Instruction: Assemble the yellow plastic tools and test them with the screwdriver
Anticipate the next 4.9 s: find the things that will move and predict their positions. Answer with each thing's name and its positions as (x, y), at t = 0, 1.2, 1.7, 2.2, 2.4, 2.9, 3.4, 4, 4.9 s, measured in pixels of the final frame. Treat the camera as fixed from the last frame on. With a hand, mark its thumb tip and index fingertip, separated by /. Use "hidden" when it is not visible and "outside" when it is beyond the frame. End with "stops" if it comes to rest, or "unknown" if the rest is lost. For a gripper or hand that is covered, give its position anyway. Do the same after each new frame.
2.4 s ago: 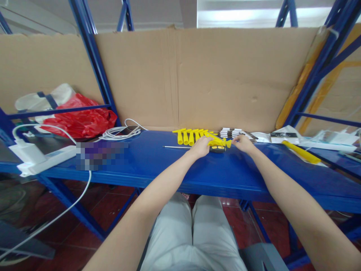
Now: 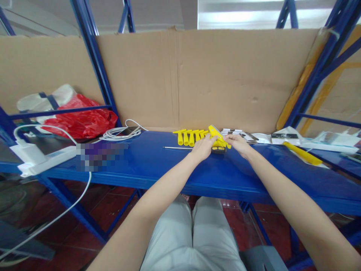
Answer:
yellow T-shaped plastic scraper: (214, 137) (203, 143) (200, 147) (203, 146) (204, 147) (205, 148) (208, 150) stops
left hand: (209, 143)/(217, 137) (202, 145)/(211, 130) (205, 145)/(201, 127) (210, 146)/(206, 128) (211, 147)/(206, 129) (214, 148)/(212, 130) (217, 151)/(218, 132) stops
right hand: (219, 136)/(222, 142) (228, 138)/(224, 140) (244, 146)/(241, 147) (242, 147)/(241, 149) (240, 146)/(240, 149) (236, 143)/(235, 145) (224, 134)/(225, 136) (220, 136)/(221, 138) (218, 134)/(221, 133)

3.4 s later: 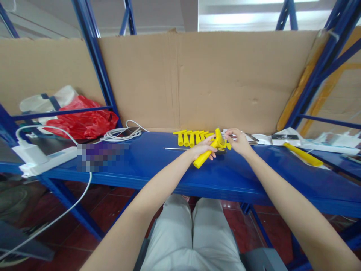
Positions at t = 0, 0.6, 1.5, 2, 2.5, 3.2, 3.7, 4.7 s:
yellow T-shaped plastic scraper: (208, 151) (208, 153) (208, 153) (200, 145) (200, 145) (198, 147) (199, 148) (201, 150)
long screwdriver with black and yellow handle: (210, 151) (210, 151) (210, 151) (210, 151) (207, 150) (223, 136) (245, 135) (256, 132)
left hand: (217, 152)/(218, 133) (218, 154)/(219, 136) (218, 152)/(219, 135) (207, 140)/(202, 127) (207, 139)/(202, 128) (205, 142)/(200, 131) (206, 142)/(196, 132) (210, 147)/(205, 133)
right hand: (224, 135)/(225, 137) (220, 137)/(222, 139) (218, 135)/(221, 134) (217, 150)/(219, 145) (218, 155)/(218, 150) (237, 128)/(239, 131) (265, 122)/(267, 127) (283, 128)/(281, 132)

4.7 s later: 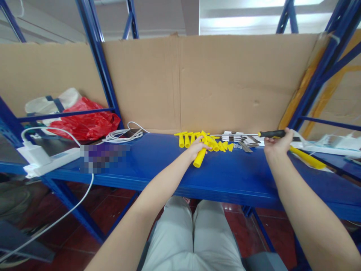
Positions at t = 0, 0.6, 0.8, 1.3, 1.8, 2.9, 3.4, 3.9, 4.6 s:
yellow T-shaped plastic scraper: (202, 151) (203, 152) (203, 152) (201, 151) (199, 149) (197, 149) stops
long screwdriver with black and yellow handle: (258, 134) (258, 135) (259, 135) (255, 133) (252, 132) (247, 129) stops
left hand: (211, 149)/(207, 135) (211, 150)/(209, 136) (211, 150)/(208, 136) (213, 147)/(205, 134) (209, 145)/(200, 133) (206, 147)/(199, 132) (207, 147)/(200, 132) (205, 147)/(200, 132) (202, 146)/(198, 131)

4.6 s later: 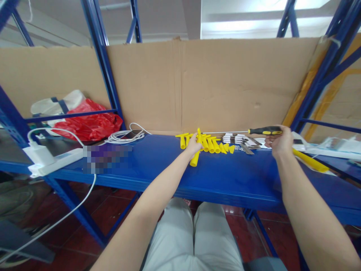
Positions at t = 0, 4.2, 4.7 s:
long screwdriver with black and yellow handle: (248, 132) hidden (240, 134)

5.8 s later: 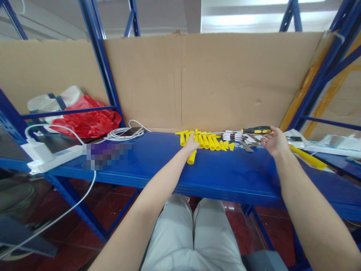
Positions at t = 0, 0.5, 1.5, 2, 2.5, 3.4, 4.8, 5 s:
long screwdriver with black and yellow handle: (242, 131) (242, 131) (241, 131) (243, 132) (241, 129) (242, 131) (241, 139) (237, 140)

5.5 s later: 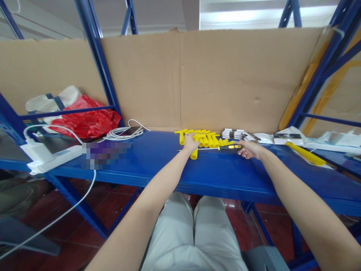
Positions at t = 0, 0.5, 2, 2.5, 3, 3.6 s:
black and white printed packaging card: hidden (250, 136) (249, 136) (251, 132) (246, 124) (224, 127)
right hand: (233, 142)/(235, 146) (234, 144)/(237, 146) (242, 143)/(243, 138) (244, 138)/(243, 133) (251, 129)/(256, 125) (228, 134)/(234, 133)

